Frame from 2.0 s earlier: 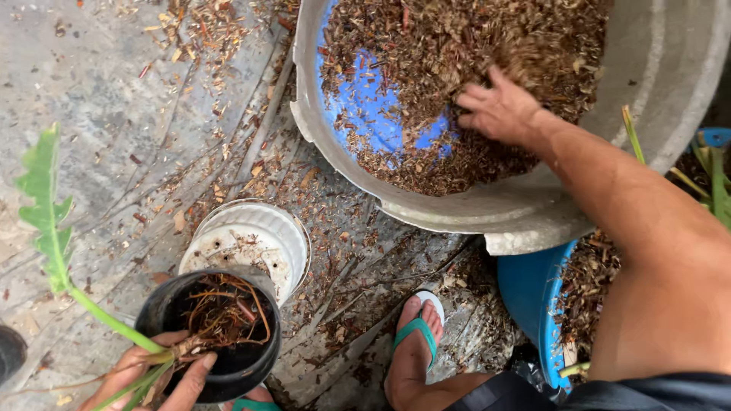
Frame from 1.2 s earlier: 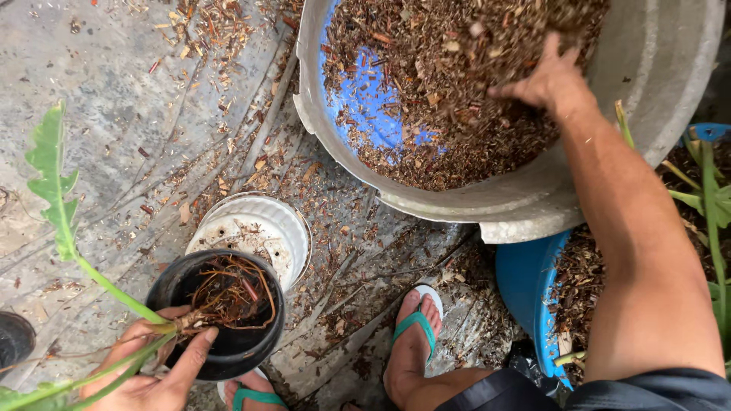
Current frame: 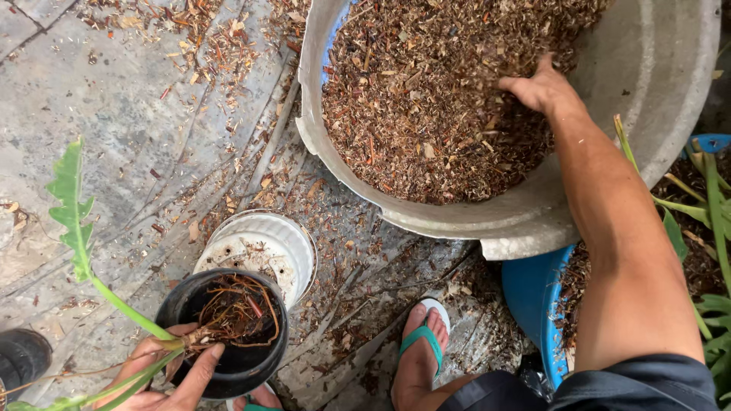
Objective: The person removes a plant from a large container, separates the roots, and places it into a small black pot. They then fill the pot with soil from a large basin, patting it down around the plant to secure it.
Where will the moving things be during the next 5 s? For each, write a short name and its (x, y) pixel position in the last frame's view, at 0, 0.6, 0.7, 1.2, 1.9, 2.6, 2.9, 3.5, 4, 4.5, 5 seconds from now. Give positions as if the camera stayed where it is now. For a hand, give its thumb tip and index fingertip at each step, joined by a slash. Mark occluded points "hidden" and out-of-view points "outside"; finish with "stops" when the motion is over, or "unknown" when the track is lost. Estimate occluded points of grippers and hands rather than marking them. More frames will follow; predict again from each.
green plant with long serrated leaves: (171, 339) (167, 336) (169, 337) (174, 343) (173, 327) stops
right hand: (494, 89)/(544, 57) (413, 90)/(422, 49) (469, 39)/(473, 26) (468, 69)/(520, 42) (351, 124)/(360, 56) (444, 118)/(463, 74) (421, 139)/(424, 111) (417, 126)/(408, 113) (409, 155)/(427, 112) (426, 119)/(426, 106) (398, 125)/(404, 100)

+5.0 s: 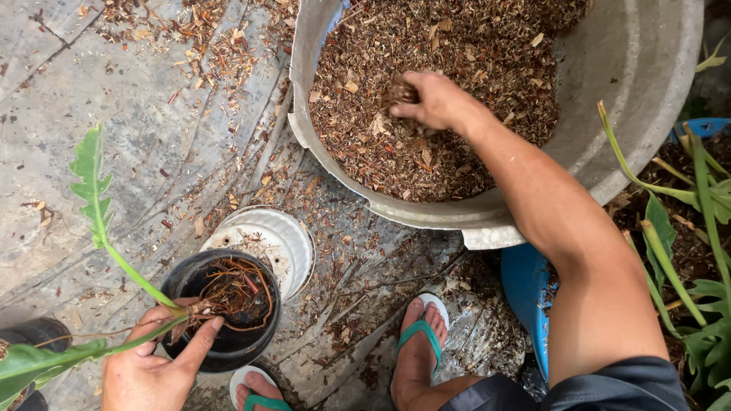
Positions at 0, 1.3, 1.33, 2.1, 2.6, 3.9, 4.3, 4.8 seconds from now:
green plant with long serrated leaves: (177, 311) (199, 296) (204, 296) (223, 254) (230, 251) (200, 287) (201, 286) (199, 291)
left hand: (215, 327)/(199, 312) (231, 309)/(215, 294) (232, 307)/(217, 294) (248, 287)/(232, 259) (248, 287)/(229, 261) (234, 303)/(215, 281) stops
right hand: (392, 122)/(398, 99) (356, 165)/(339, 141) (339, 184)/(320, 159) (276, 267)/(249, 235) (289, 295)/(274, 271) (375, 120)/(379, 94) (387, 157)/(381, 142) (408, 160)/(399, 137)

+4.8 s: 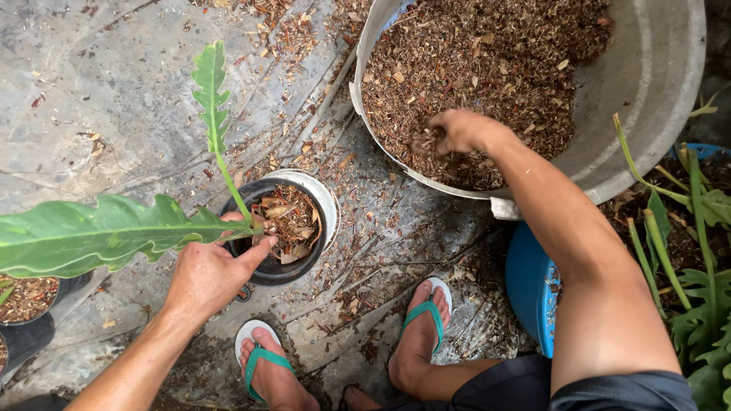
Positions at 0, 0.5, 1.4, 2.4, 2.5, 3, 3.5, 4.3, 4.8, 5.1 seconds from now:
green plant with long serrated leaves: (244, 224) (244, 226) (247, 201) (246, 184) stops
left hand: (272, 241)/(258, 224) (271, 244)/(258, 227) (277, 233)/(269, 217) (277, 228)/(274, 217) stops
right hand: (436, 152)/(430, 132) (412, 119)/(428, 84) (376, 155)/(366, 134) (314, 272)/(299, 239) (316, 276)/(304, 242) (319, 238)/(294, 229) (309, 268)/(288, 255) (318, 254)/(291, 240) (367, 247)/(343, 198) (336, 289)/(312, 231)

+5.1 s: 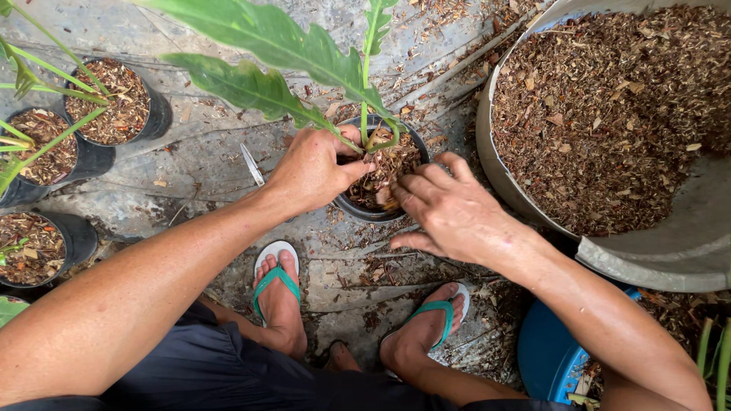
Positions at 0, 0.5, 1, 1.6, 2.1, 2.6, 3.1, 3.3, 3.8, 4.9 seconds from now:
green plant with long serrated leaves: (362, 116) (363, 115) (364, 117) (363, 127) (354, 136) (337, 151) (336, 154) (331, 159) (337, 175) (361, 194)
left hand: (370, 169)/(370, 157) (372, 169)/(372, 156) (373, 168)/(373, 157) (371, 169)/(371, 154) (365, 171)/(360, 156) (353, 174)/(350, 159) (348, 180)/(347, 165) (347, 181)/(348, 163) (346, 189)/(351, 174) (360, 189)/(360, 182)
right hand: (396, 249)/(398, 186) (385, 250)/(397, 197) (400, 241)/(418, 190) (388, 229)/(402, 152) (379, 233)/(403, 180) (535, 86)/(541, 78) (505, 118)/(509, 105) (514, 92)/(520, 82) (515, 118)/(519, 103) (383, 169)/(359, 130)

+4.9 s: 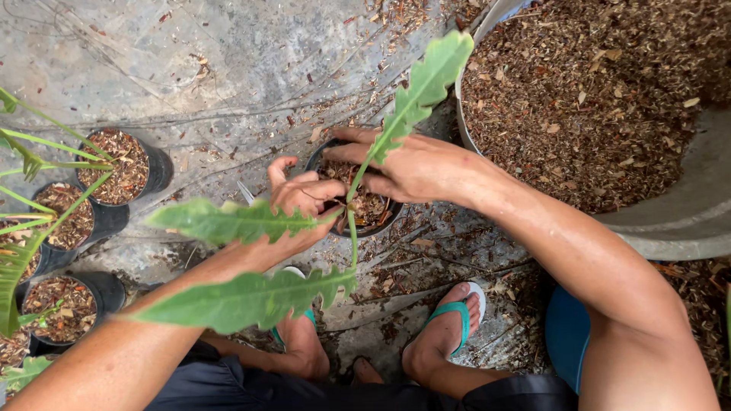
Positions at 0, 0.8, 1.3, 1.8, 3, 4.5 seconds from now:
green plant with long serrated leaves: (348, 211) (351, 206) (350, 206) (351, 202) (345, 194) (345, 194)
left hand: (347, 207)/(345, 200) (335, 211)/(330, 208) (337, 208)/(334, 196) (339, 206)/(338, 186) (335, 203)/(338, 186) (327, 204)/(339, 194)
right hand: (360, 185)/(330, 153) (357, 178)/(350, 177) (360, 195)/(330, 204) (352, 192)/(334, 179) (365, 188)/(353, 168) (364, 186)/(344, 158)

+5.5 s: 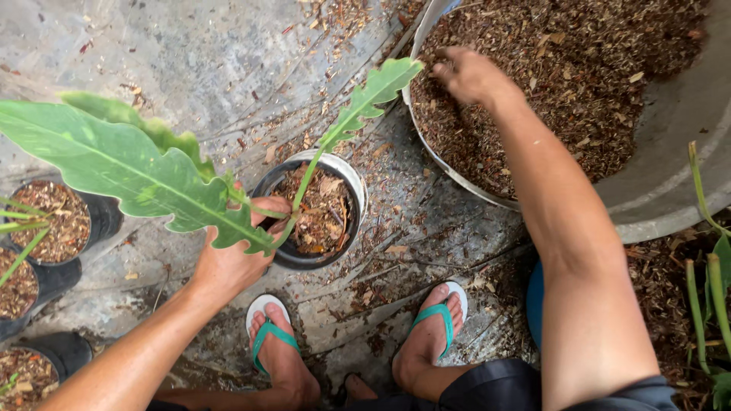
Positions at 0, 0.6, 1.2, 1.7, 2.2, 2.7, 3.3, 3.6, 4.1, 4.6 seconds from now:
green plant with long serrated leaves: (288, 217) (283, 215) (284, 207) (292, 175) (295, 158) (292, 153) (304, 166) (304, 165) (300, 170) (287, 201)
left hand: (287, 229)/(286, 216) (282, 229)/(284, 217) (285, 221)/(286, 210) (296, 207)/(296, 193) (302, 196)/(296, 189) (295, 187)/(289, 180) (306, 202)/(303, 191) (305, 203)/(300, 192) (299, 203)/(298, 194) (288, 213)/(284, 210)
right hand: (434, 67)/(440, 46) (468, 71)/(476, 64) (439, 125)/(444, 99) (485, 129)/(486, 97) (470, 134)/(461, 102) (349, 242)/(298, 228) (329, 293)/(316, 240) (340, 281)/(344, 235) (327, 287)/(334, 249) (472, 88)/(473, 81)

